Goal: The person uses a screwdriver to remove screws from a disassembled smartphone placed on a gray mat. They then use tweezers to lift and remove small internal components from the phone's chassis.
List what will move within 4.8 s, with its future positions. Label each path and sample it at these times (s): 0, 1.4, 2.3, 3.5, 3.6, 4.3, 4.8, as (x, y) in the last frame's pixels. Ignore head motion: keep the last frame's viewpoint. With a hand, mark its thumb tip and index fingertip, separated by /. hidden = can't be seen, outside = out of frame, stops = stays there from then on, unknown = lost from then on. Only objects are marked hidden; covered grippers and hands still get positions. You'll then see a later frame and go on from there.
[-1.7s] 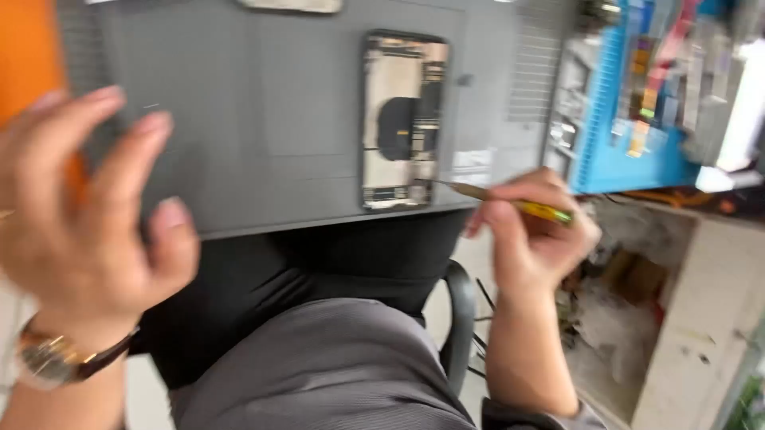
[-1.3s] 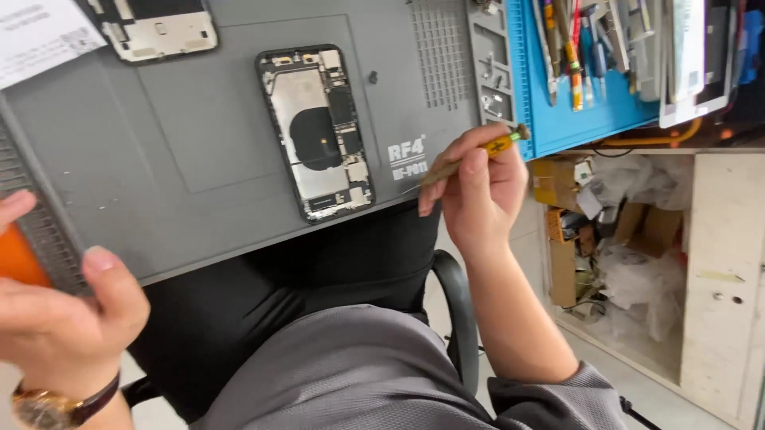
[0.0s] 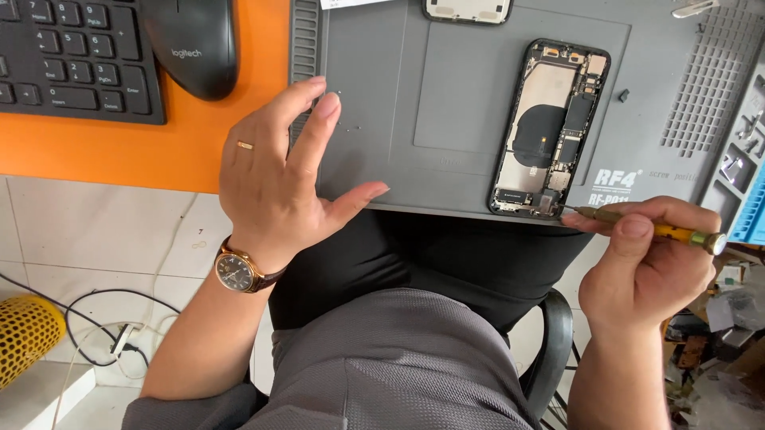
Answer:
yellow-handled precision screwdriver: (646, 227) (610, 232) (458, 185) (649, 235) (659, 237) (630, 249) (624, 239)
left hand: (384, 184)/(331, 103) (332, 162)/(333, 106) (305, 146)/(323, 95) (326, 184)/(367, 117) (326, 176)/(364, 108) (318, 163)/(348, 88) (314, 166)/(345, 89)
right hand: (637, 212)/(625, 216) (590, 234)/(589, 191) (463, 187)/(468, 182) unknown

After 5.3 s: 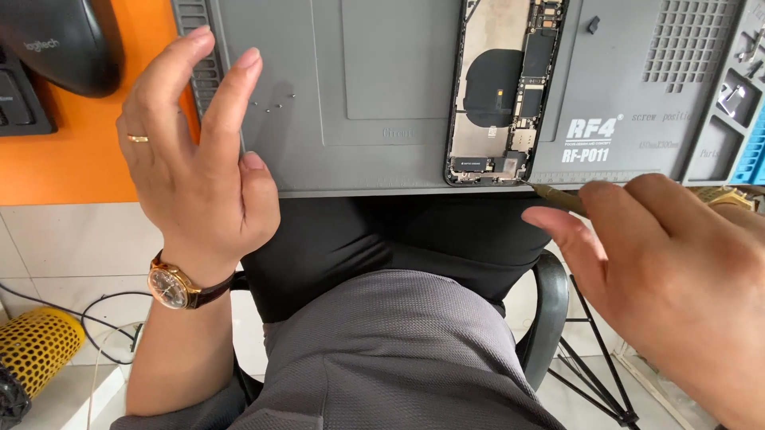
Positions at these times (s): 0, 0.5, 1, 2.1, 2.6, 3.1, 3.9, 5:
yellow-handled precision screwdriver: (574, 203) (539, 191) (555, 195) (555, 196) (654, 189) (653, 172) (624, 199) (591, 175)
left hand: (238, 148)/(247, 56) (239, 148)/(236, 58) (237, 150)/(240, 59) (386, 192)/(398, 158) (463, 167)/(455, 186) (465, 153)/(454, 174) (460, 158)/(449, 178) (452, 150)/(451, 167)
right hand: (543, 207)/(607, 239) (586, 206)/(551, 193) (579, 212)/(572, 197) (580, 216)/(575, 199) (641, 191)/(637, 172) (658, 165)/(652, 166) (602, 184)/(603, 201) (588, 174)/(584, 167)

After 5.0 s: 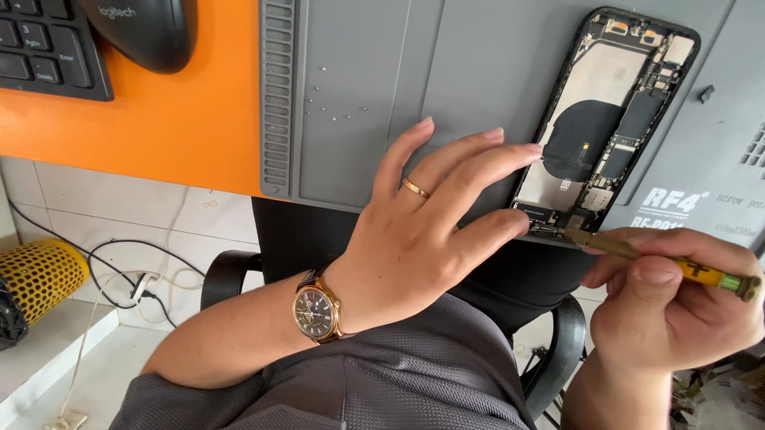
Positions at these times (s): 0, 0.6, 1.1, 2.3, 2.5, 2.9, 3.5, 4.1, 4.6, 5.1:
yellow-handled precision screwdriver: (660, 260) (670, 261) (683, 254) (660, 248) (661, 252) (665, 259) (686, 317) (642, 300) (667, 294) (665, 287)
left hand: (518, 206)/(513, 222) (521, 208)/(502, 225) (435, 187)/(429, 138) (455, 246)/(456, 244) (479, 264)/(488, 237) (504, 277)/(505, 213) (513, 267)/(518, 172) (520, 260)/(522, 176) outside outside
right hand: (662, 264)/(649, 245) (688, 260)/(653, 250) (759, 271)/(716, 251) (707, 270)/(659, 249) (703, 268)/(654, 259) (667, 270)/(663, 270) (698, 332)/(694, 298) (651, 309)/(654, 282) (678, 295)/(676, 283) (620, 254)/(682, 255)

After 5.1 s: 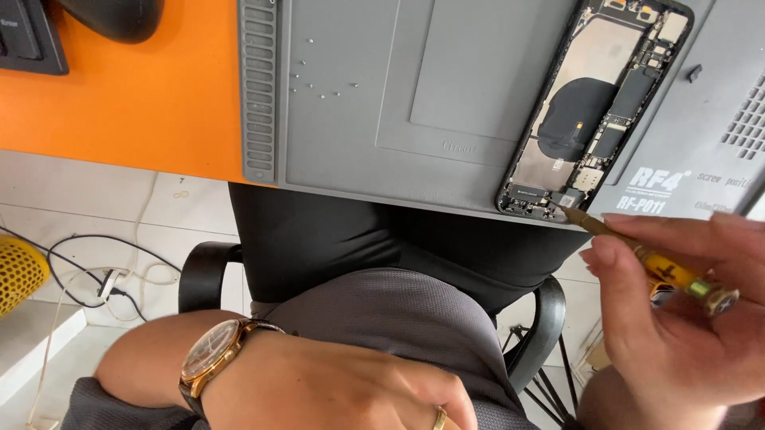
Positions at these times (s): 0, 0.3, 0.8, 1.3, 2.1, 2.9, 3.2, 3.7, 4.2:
yellow-handled precision screwdriver: (646, 256) (577, 220) (724, 230) (737, 235) (614, 230) (608, 268) (676, 282) (653, 276) (636, 275)
left hand: outside outside outside (491, 216)/(518, 213) (526, 213)/(528, 152) (522, 212)/(501, 198) (511, 194)/(492, 200) (509, 179)/(504, 196) (514, 187)/(507, 199)
right hand: (603, 226)/(662, 224) (587, 233)/(598, 226) (591, 218)/(566, 197) (610, 226)/(574, 209) (583, 240)/(589, 185) (574, 253)/(606, 254) (603, 232)/(655, 244) (633, 262)/(652, 250) (608, 262)/(635, 255)

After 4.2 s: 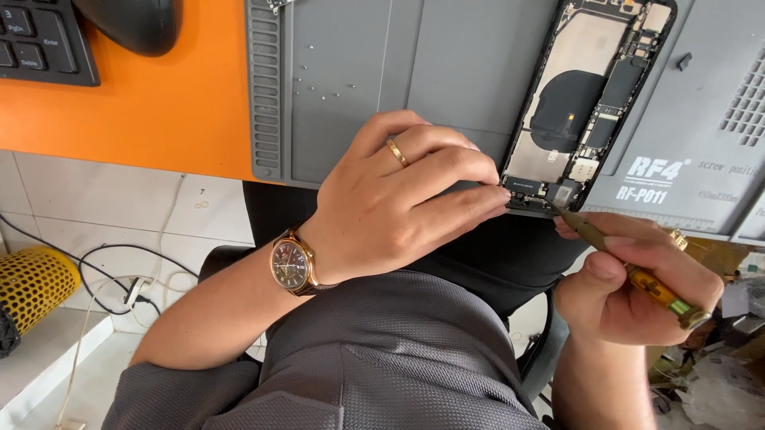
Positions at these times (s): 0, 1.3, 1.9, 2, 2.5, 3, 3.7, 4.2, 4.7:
yellow-handled precision screwdriver: (631, 268) (653, 238) (706, 262) (698, 255) (647, 259) (644, 250) (625, 250) (551, 211) (571, 225)
left hand: (503, 182)/(497, 193) (402, 0)/(401, 31) (385, 57)/(385, 44) (410, 100)/(406, 80) (521, 195)/(526, 136) (492, 171)/(516, 150) (461, 162)/(512, 157) (457, 160)/(509, 161) (451, 169)/(509, 169)
right hand: (602, 255)/(631, 249) (682, 250)/(674, 223) (674, 246)/(685, 227) (660, 240)/(673, 224) (609, 240)/(630, 235) (601, 225)/(630, 221) (584, 224)/(627, 196) (571, 228)/(571, 199) (582, 223)/(566, 174)

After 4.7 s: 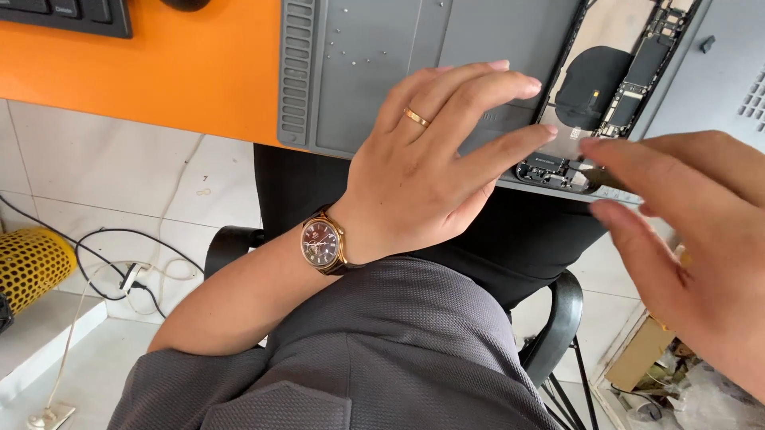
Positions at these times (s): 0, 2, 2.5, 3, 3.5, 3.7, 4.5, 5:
yellow-handled precision screwdriver: (610, 182) hidden outside outside outside outside hidden hidden
silver metal screwdriver: hidden hidden hidden hidden outside outside (701, 243) (678, 230)
left hand: (480, 134)/(545, 129) (505, 126)/(544, 120) (506, 153)/(530, 131) (514, 182)/(542, 149) (503, 206)/(535, 176) (508, 177)/(537, 147) (569, 209)/(578, 89) (567, 191)/(571, 83)
right hand: (612, 190)/(596, 142) outside outside outside outside outside (661, 215)/(641, 207) (638, 208)/(652, 204)

